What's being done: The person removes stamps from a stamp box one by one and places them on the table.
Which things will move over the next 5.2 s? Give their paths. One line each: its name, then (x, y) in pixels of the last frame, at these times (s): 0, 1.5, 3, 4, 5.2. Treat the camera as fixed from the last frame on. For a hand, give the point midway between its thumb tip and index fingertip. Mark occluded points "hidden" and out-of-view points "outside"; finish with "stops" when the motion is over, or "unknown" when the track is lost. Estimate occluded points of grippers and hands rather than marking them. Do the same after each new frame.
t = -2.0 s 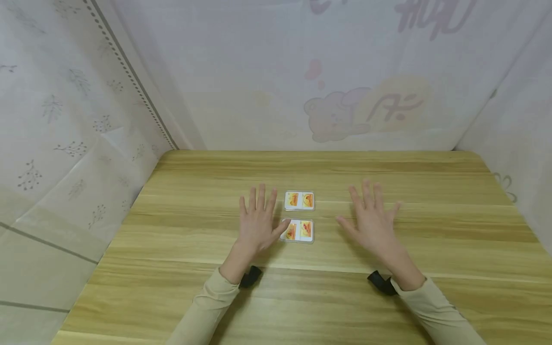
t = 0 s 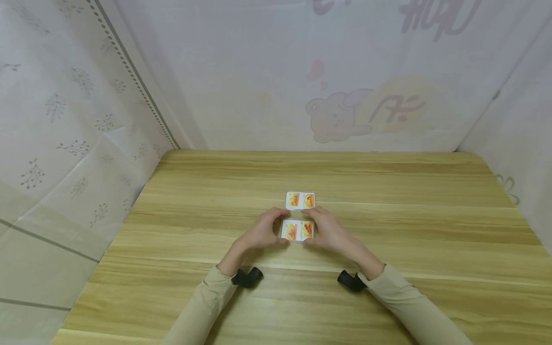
clear plastic box lid: (298, 230) (298, 230) (299, 227) (326, 227) (352, 228)
right hand: (296, 229) (295, 234) (305, 228) (329, 228) (353, 232)

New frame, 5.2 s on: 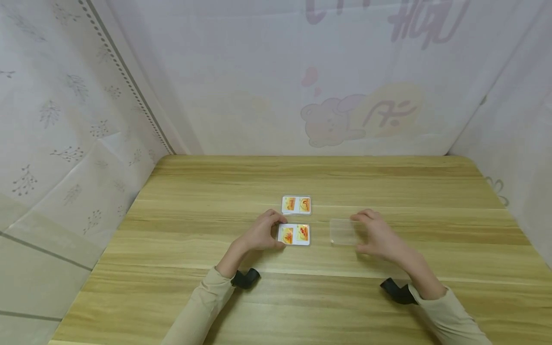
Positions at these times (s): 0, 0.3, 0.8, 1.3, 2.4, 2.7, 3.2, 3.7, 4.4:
clear plastic box lid: (348, 231) (353, 231) (362, 233) (371, 234) (384, 238) stops
right hand: (348, 234) (353, 234) (363, 235) (372, 236) (386, 240) (386, 241) (384, 241) (377, 235) (363, 232)

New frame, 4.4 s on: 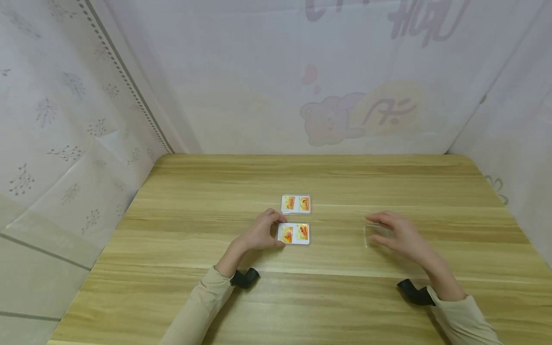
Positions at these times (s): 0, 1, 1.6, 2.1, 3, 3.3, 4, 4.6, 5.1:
right hand: (363, 231) (333, 227) (318, 228) (304, 229) (297, 230) stops

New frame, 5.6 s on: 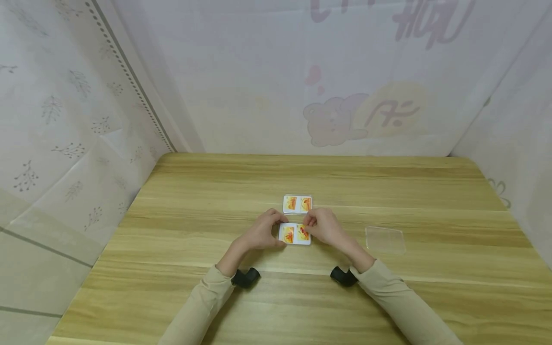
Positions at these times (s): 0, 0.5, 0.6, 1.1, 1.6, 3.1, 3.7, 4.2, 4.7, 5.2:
yellow and red stamp: (304, 233) (303, 232) (304, 231) (306, 229) (314, 228) (340, 231) (342, 233) stops
right hand: (299, 229) (300, 228) (301, 228) (304, 227) (311, 223) (336, 225) (339, 229) (341, 230) (341, 229) (331, 224)

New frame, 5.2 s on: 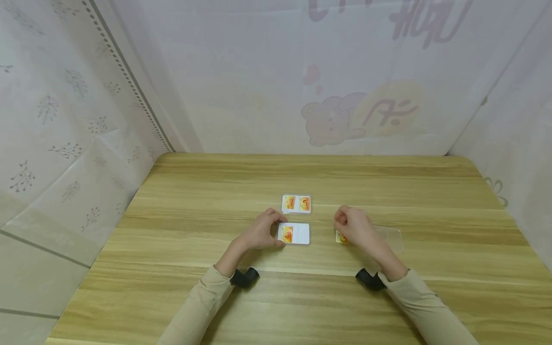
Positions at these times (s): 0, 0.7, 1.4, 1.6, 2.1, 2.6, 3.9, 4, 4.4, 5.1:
yellow and red stamp: (287, 235) (287, 235) (287, 235) (287, 235) (287, 235) (287, 235) (287, 235) (287, 235) (287, 234) (299, 231)
right hand: (330, 224) (310, 221) (293, 224) (289, 225) (282, 229) (282, 232) (283, 232) (283, 232) (283, 231) (295, 225)

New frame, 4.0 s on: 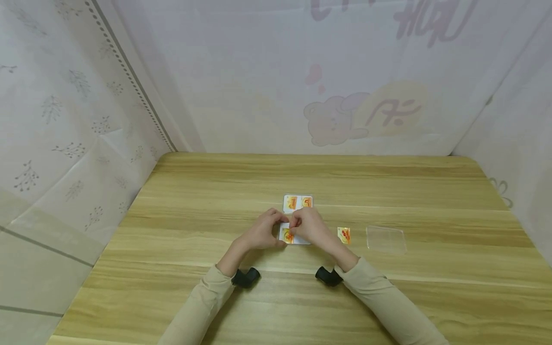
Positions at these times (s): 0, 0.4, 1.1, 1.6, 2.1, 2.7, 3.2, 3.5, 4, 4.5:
yellow and red stamp: (289, 235) (289, 235) (301, 231) (312, 232) (320, 232) (324, 233) stops
left hand: (280, 236) (280, 236) (280, 236) (280, 236) (280, 236) (280, 236) (280, 236) (280, 236) (280, 235) (291, 225)
right hand: (285, 232) (285, 232) (297, 225) (308, 225) (316, 226) (321, 227) (322, 228) (321, 228) (321, 225) (325, 221)

